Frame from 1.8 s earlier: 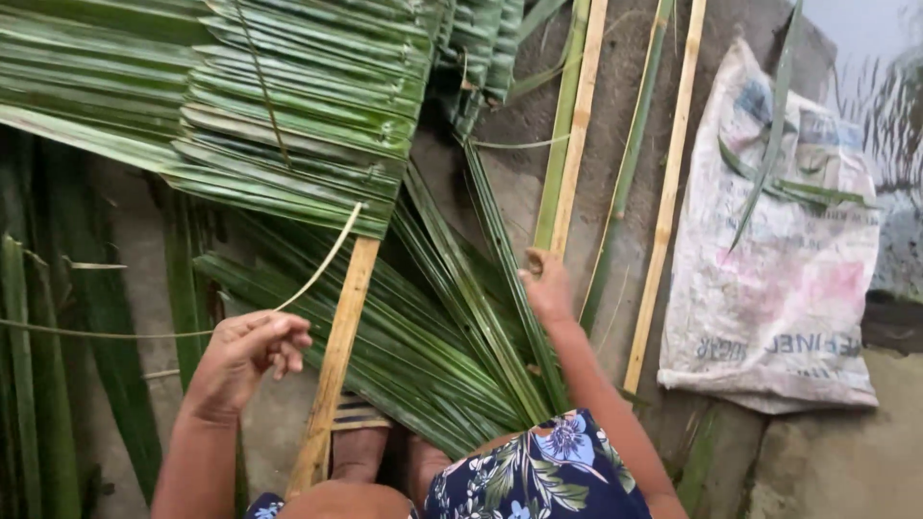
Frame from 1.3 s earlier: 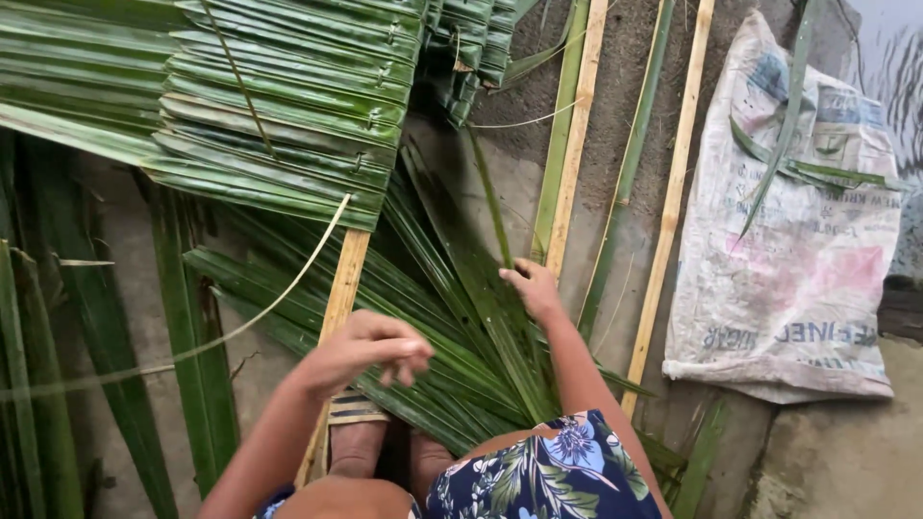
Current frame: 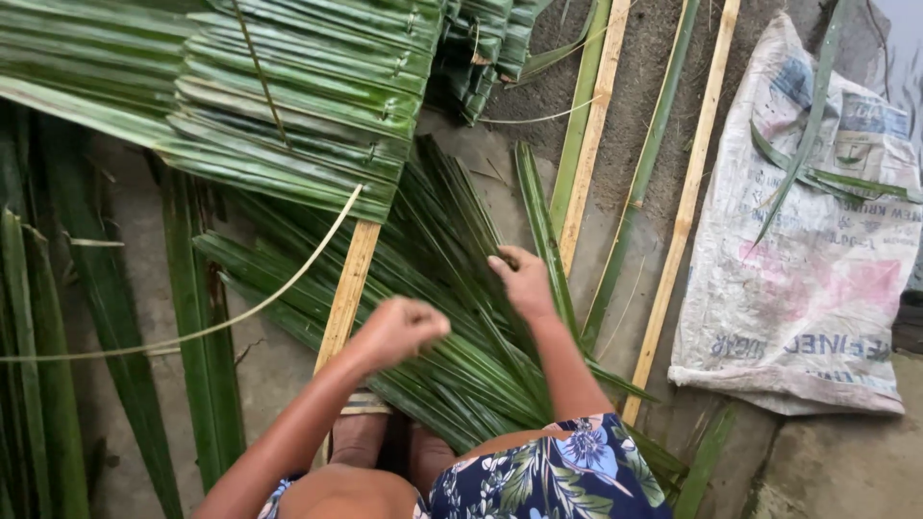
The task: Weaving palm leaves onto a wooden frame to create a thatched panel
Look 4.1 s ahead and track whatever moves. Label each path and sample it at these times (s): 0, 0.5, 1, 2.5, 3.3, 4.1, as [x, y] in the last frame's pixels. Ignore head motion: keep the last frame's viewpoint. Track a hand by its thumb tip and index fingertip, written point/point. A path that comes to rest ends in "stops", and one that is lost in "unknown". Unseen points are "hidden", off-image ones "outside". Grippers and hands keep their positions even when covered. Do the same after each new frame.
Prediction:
pair of long palm leaves: [483, 274] [466, 335] [483, 318] [470, 314] [190, 312] [205, 271]
left hand: [447, 330]/[447, 330] [449, 277]/[436, 284] [465, 283]/[459, 278] [467, 295]/[460, 288] [298, 234]/[288, 255] [282, 203]/[273, 217]
right hand: [487, 260]/[492, 251] [500, 265]/[513, 252] [504, 289]/[513, 270] [486, 319]/[498, 313] [379, 315]/[391, 301] [348, 265]/[363, 255]

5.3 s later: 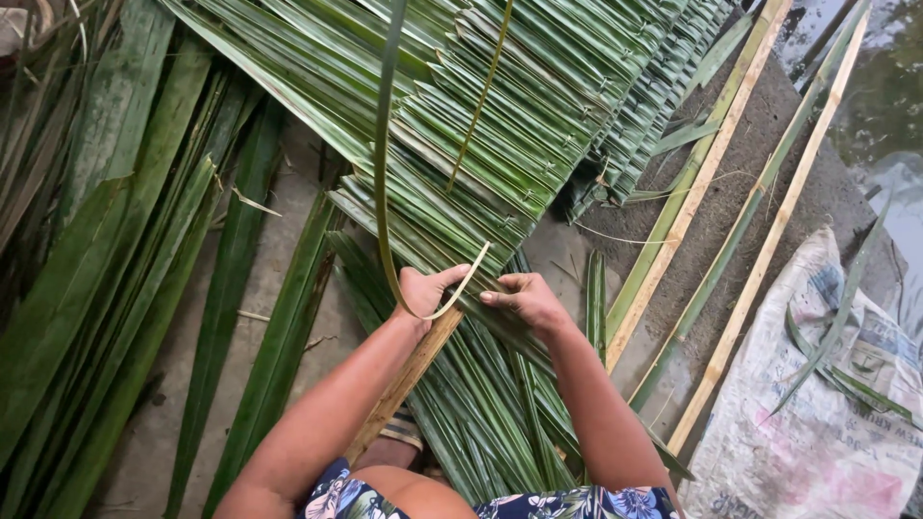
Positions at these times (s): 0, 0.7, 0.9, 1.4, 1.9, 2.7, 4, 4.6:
thatched palm panel on wooden slat: [469, 133] [469, 133] [469, 133] [469, 133] [469, 133] [480, 146] stops
pair of long palm leaves: [454, 277] [461, 288] [464, 286] [444, 267] [424, 250] stops
left hand: [487, 270]/[459, 284] [483, 265]/[454, 284] [476, 267]/[453, 282] [469, 269]/[446, 290] [417, 239]/[414, 244] [468, 262]/[453, 273] [474, 263]/[451, 283] [490, 256]/[470, 275]
right hand: [471, 304]/[479, 298] [492, 332]/[501, 299] [484, 321]/[498, 300] [460, 273]/[466, 279] [466, 276]/[469, 274] [475, 268]/[477, 266] [464, 315]/[461, 318] [478, 306]/[467, 311]

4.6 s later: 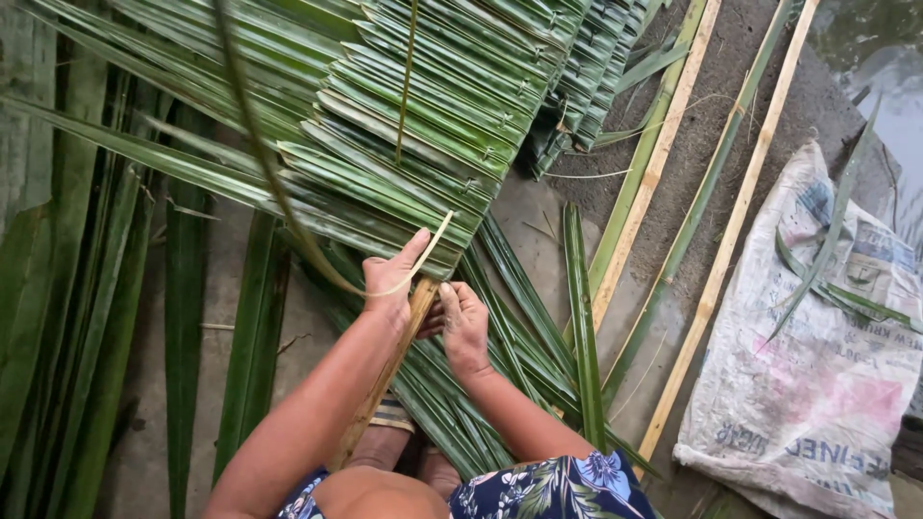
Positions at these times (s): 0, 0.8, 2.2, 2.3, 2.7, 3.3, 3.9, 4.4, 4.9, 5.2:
thatched palm panel on wooden slat: [418, 112] [417, 107] [410, 104] [411, 105] [405, 99] [404, 102] [398, 104] [416, 85] stops
long thin stitching strip: [267, 170] [267, 170] [267, 170] [267, 170] [267, 170] [267, 170] [287, 377] [305, 390] [326, 371] [315, 384]
pair of long palm leaves: [372, 231] [367, 220] [364, 219] [364, 219] [356, 211] [356, 217] [346, 215] [360, 212] stops
left hand: [444, 231]/[429, 254] [440, 225]/[420, 250] [440, 214]/[418, 236] [440, 214]/[418, 236] [425, 217]/[423, 228] [438, 215]/[426, 236] [431, 208]/[416, 232] [435, 218]/[426, 233] [432, 216]/[417, 236] [430, 218]/[416, 236]
right hand: [444, 284]/[434, 291] [438, 230]/[441, 223] [449, 223]/[455, 233] [446, 229]/[456, 239] [428, 220]/[436, 220] [464, 182]/[481, 175] [378, 138]/[391, 134] [461, 200]/[465, 205] [446, 211]/[451, 213] [443, 216]/[445, 217]

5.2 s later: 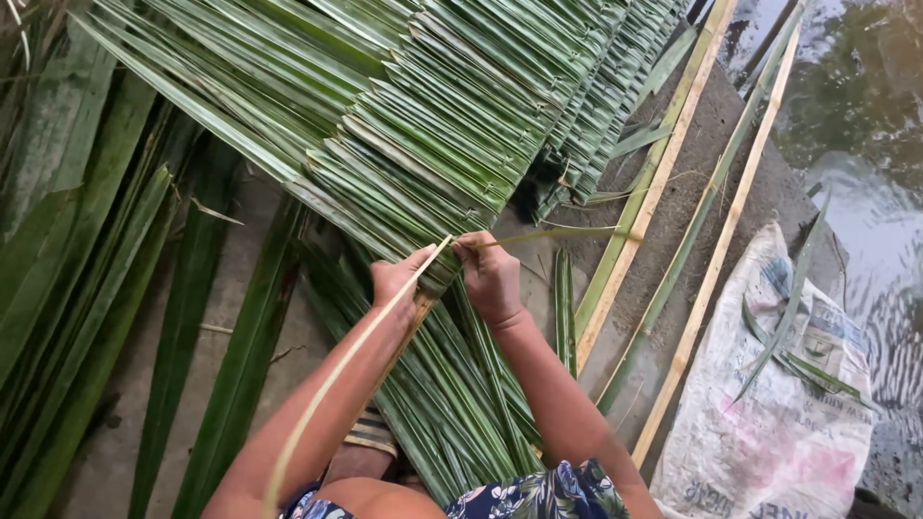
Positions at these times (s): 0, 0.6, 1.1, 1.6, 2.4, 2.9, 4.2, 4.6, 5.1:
long thin stitching strip: [332, 378] [319, 385] [380, 375] [318, 357] [300, 350] [299, 358] [324, 352] [345, 327] [291, 360]
left hand: [438, 247]/[422, 262] [436, 248]/[419, 266] [439, 247]/[413, 266] [455, 235]/[419, 254] [446, 231]/[408, 255] [456, 229]/[418, 250] [451, 230]/[416, 254] [430, 238]/[398, 261] [429, 241]/[407, 265]
right hand: [454, 244]/[457, 246] [448, 245]/[450, 250] [445, 247]/[452, 253] [459, 267]/[456, 256] [441, 247]/[446, 244] [435, 247]/[442, 249] [425, 268]/[434, 274] [460, 267]/[462, 267] [432, 309]/[422, 307]

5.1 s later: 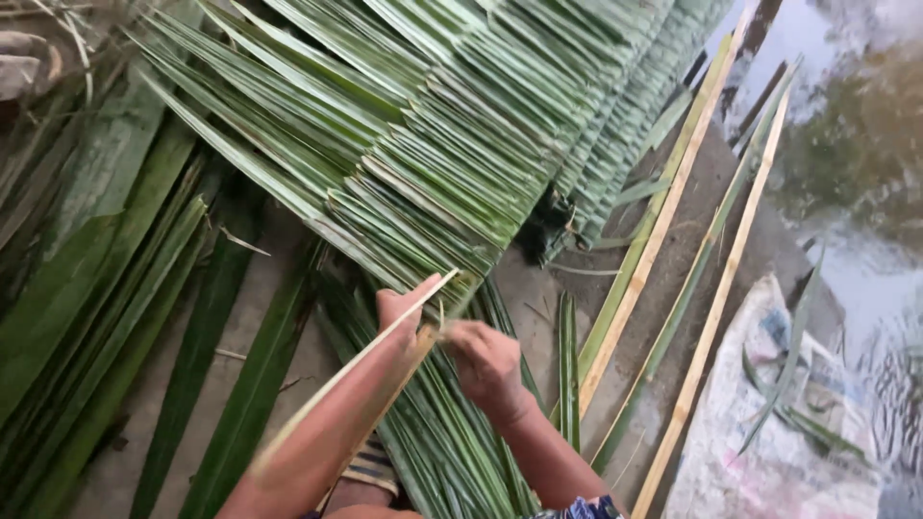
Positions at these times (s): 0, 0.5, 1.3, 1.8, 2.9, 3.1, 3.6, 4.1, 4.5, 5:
thatched palm panel on wooden slat: [454, 159] [444, 138] [446, 148] [448, 157] [461, 162] [459, 163] [455, 167] [457, 168] [463, 170] [509, 149]
long thin stitching strip: [346, 372] [421, 283] [392, 312] [329, 325] [457, 311] [448, 298] [498, 282] [479, 290] [439, 362] [439, 362]
pair of long palm leaves: [378, 264] [373, 265] [364, 256] [364, 256] [374, 262] [371, 261] [366, 266] [371, 259] [376, 266] [406, 235]
left hand: [443, 275]/[420, 297] [435, 266]/[415, 286] [417, 255]/[395, 275] [416, 256]/[400, 264] [430, 279]/[438, 286] [427, 285]/[434, 293] [435, 287]/[421, 295] [432, 271]/[404, 291] [406, 296]/[414, 311] [447, 340]/[457, 331]
right hand: [448, 339]/[438, 337] [786, 228]/[778, 214] [402, 242]/[405, 234] [396, 246]/[403, 242] [400, 345]/[412, 327] [411, 300]/[410, 317] [388, 327]/[399, 334] [360, 388]/[366, 445] [405, 405]/[397, 325] [489, 276]/[498, 237]

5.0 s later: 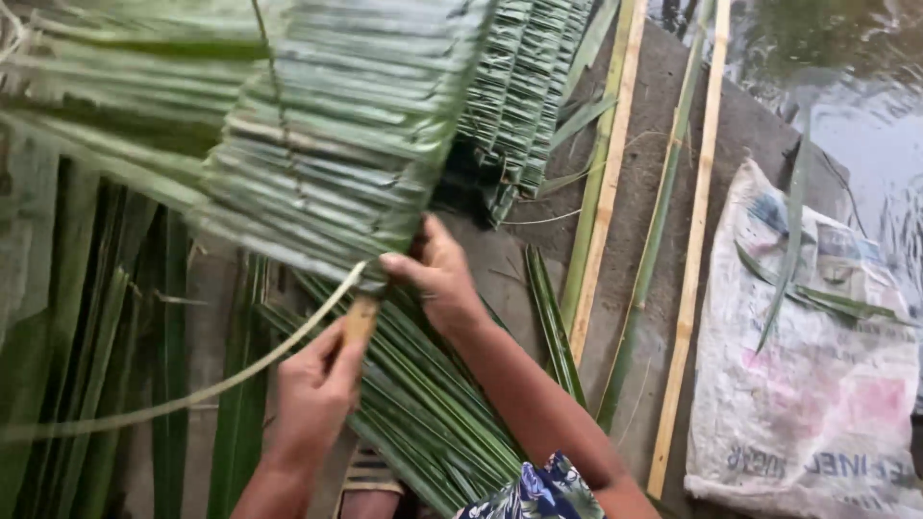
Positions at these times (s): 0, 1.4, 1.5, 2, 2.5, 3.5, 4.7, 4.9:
thatched palm panel on wooden slat: [325, 123] [329, 146] stops
bunch of broad palm leaves: [58, 353] [58, 353] [58, 353] outside outside outside outside outside
left hand: [360, 335]/[373, 323] [266, 449]/[265, 428] [234, 478]/[236, 456] [91, 462]/[40, 458] [63, 437]/[53, 411] outside outside outside
right hand: [384, 259]/[391, 214] [656, 401]/[666, 387] [653, 412]/[662, 393] [549, 450]/[547, 431] [467, 452]/[475, 422] outside unknown

